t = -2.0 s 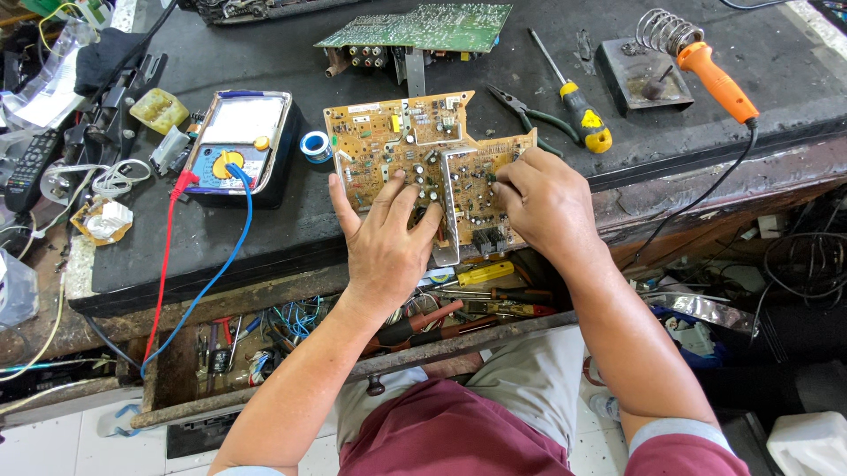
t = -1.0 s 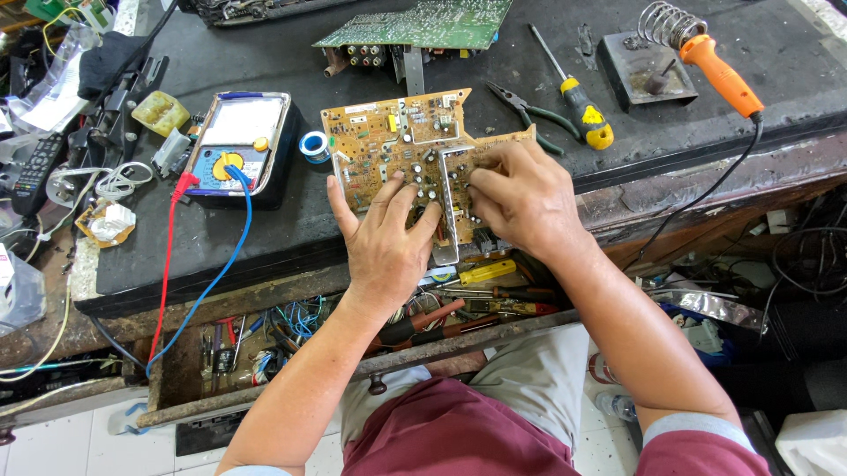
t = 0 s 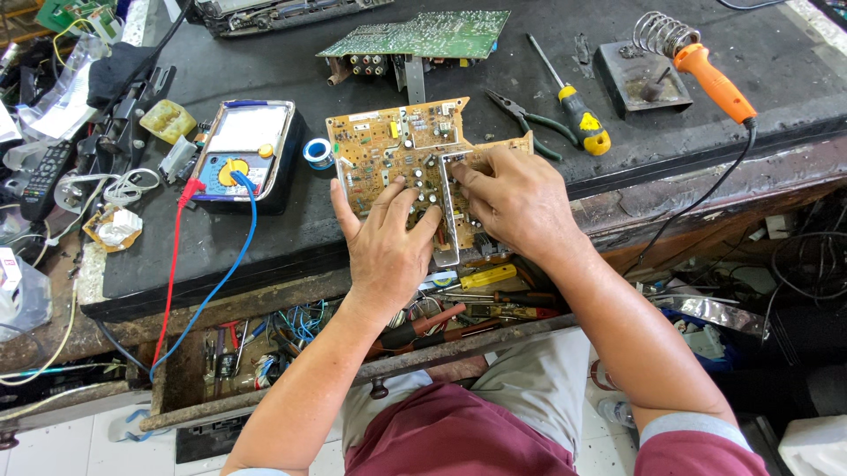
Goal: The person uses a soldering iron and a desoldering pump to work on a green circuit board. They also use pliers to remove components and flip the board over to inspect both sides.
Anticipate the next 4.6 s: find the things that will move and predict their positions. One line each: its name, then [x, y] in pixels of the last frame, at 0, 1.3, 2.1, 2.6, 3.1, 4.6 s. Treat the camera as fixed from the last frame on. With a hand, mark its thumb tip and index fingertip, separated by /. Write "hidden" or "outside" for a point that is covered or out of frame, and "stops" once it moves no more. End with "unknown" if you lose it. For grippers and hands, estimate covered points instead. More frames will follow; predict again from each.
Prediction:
left hand: [429, 218]/[437, 209] [427, 219]/[435, 212] [427, 220]/[436, 211] [427, 219]/[436, 211] [426, 219]/[434, 211] [406, 245]/[416, 237]
right hand: [464, 185]/[461, 173] [519, 214]/[532, 202] [538, 185]/[537, 177] [527, 177]/[517, 151] [550, 187]/[550, 182] [541, 199]/[544, 191]

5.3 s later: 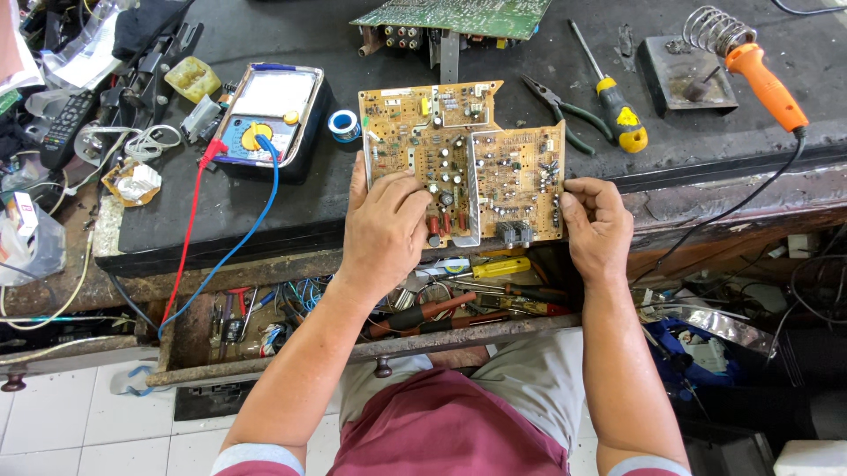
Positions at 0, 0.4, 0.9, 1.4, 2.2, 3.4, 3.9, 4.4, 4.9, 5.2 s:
left hand: [424, 208]/[429, 201] [422, 205]/[429, 202] [419, 211]/[421, 204] [417, 206]/[427, 200] [425, 202]/[433, 203] [424, 204]/[426, 200] [426, 205]/[430, 191] [422, 159]/[427, 170] [425, 170]/[427, 177] [429, 170]/[428, 177]

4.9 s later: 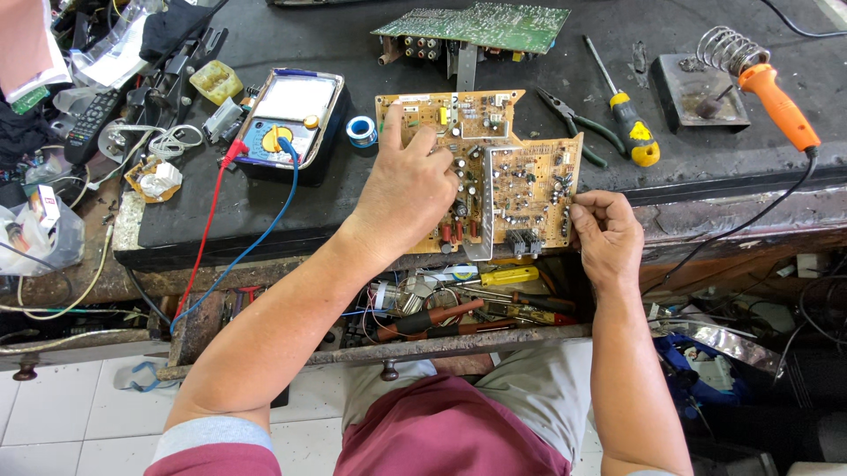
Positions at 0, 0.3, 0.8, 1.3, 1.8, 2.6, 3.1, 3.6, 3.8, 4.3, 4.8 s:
left hand: [440, 178]/[442, 185] [444, 179]/[443, 185] [441, 173]/[440, 175] [415, 149]/[436, 146] [393, 151]/[395, 146] [402, 152]/[408, 157] [416, 154]/[412, 158] [424, 146]/[427, 154] [424, 145]/[430, 151] [397, 154]/[398, 131] [407, 130]/[405, 110]

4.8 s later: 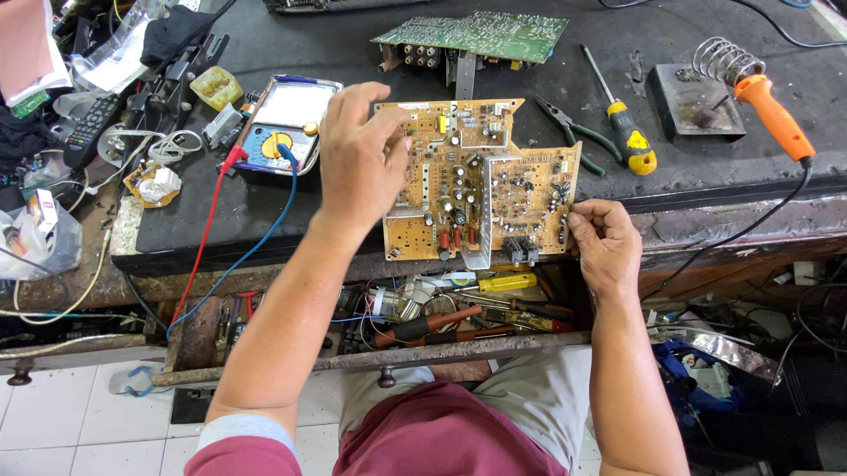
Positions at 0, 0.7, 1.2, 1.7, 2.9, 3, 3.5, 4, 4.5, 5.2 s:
left hand: [407, 138]/[404, 119] [451, 120]/[461, 110] [453, 117]/[448, 115] [454, 108]/[456, 102] [458, 114]/[452, 116] [459, 114]/[453, 116] [460, 119]/[453, 112] [459, 123]/[450, 121] [464, 118]/[456, 121] [455, 191]/[457, 186]

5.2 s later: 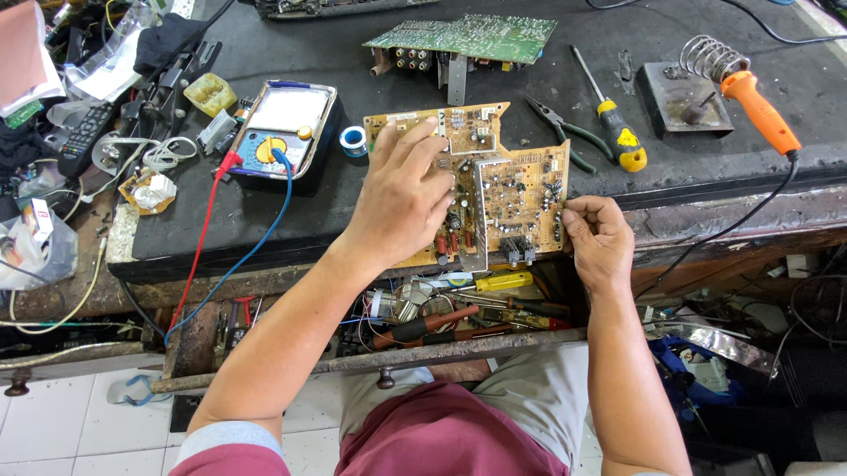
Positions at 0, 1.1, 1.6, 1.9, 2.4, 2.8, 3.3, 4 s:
left hand: [447, 191]/[448, 186] [435, 269]/[468, 217] [428, 249]/[464, 215] [430, 252]/[466, 211] [431, 234]/[470, 208] [416, 288]/[397, 199] [385, 235]/[399, 189] [388, 225]/[435, 207]

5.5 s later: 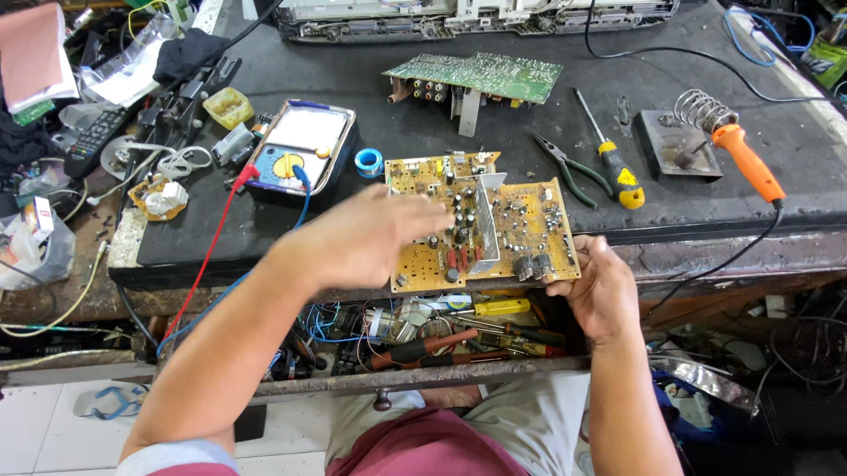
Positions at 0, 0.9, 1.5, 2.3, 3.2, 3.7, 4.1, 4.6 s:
tan circuit board with components: [476, 223] [514, 195] [485, 103] [500, 110] stops
green circuit board: [479, 77] outside [433, 7] [494, 195] [500, 190] [489, 201] [504, 216] [532, 184]
left hand: [396, 241]/[460, 207] outside [377, 52]/[394, 27] [546, 264]/[564, 247] [510, 321]/[502, 283] [554, 292]/[534, 256] [494, 312]/[500, 284] [406, 172]/[402, 134]
right hand: [598, 240]/[566, 243] [614, 228]/[578, 223] [561, 93]/[554, 105] [612, 198]/[586, 174] [607, 158]/[605, 158] [547, 178]/[552, 141] [595, 183]/[625, 95] [605, 192]/[625, 181]

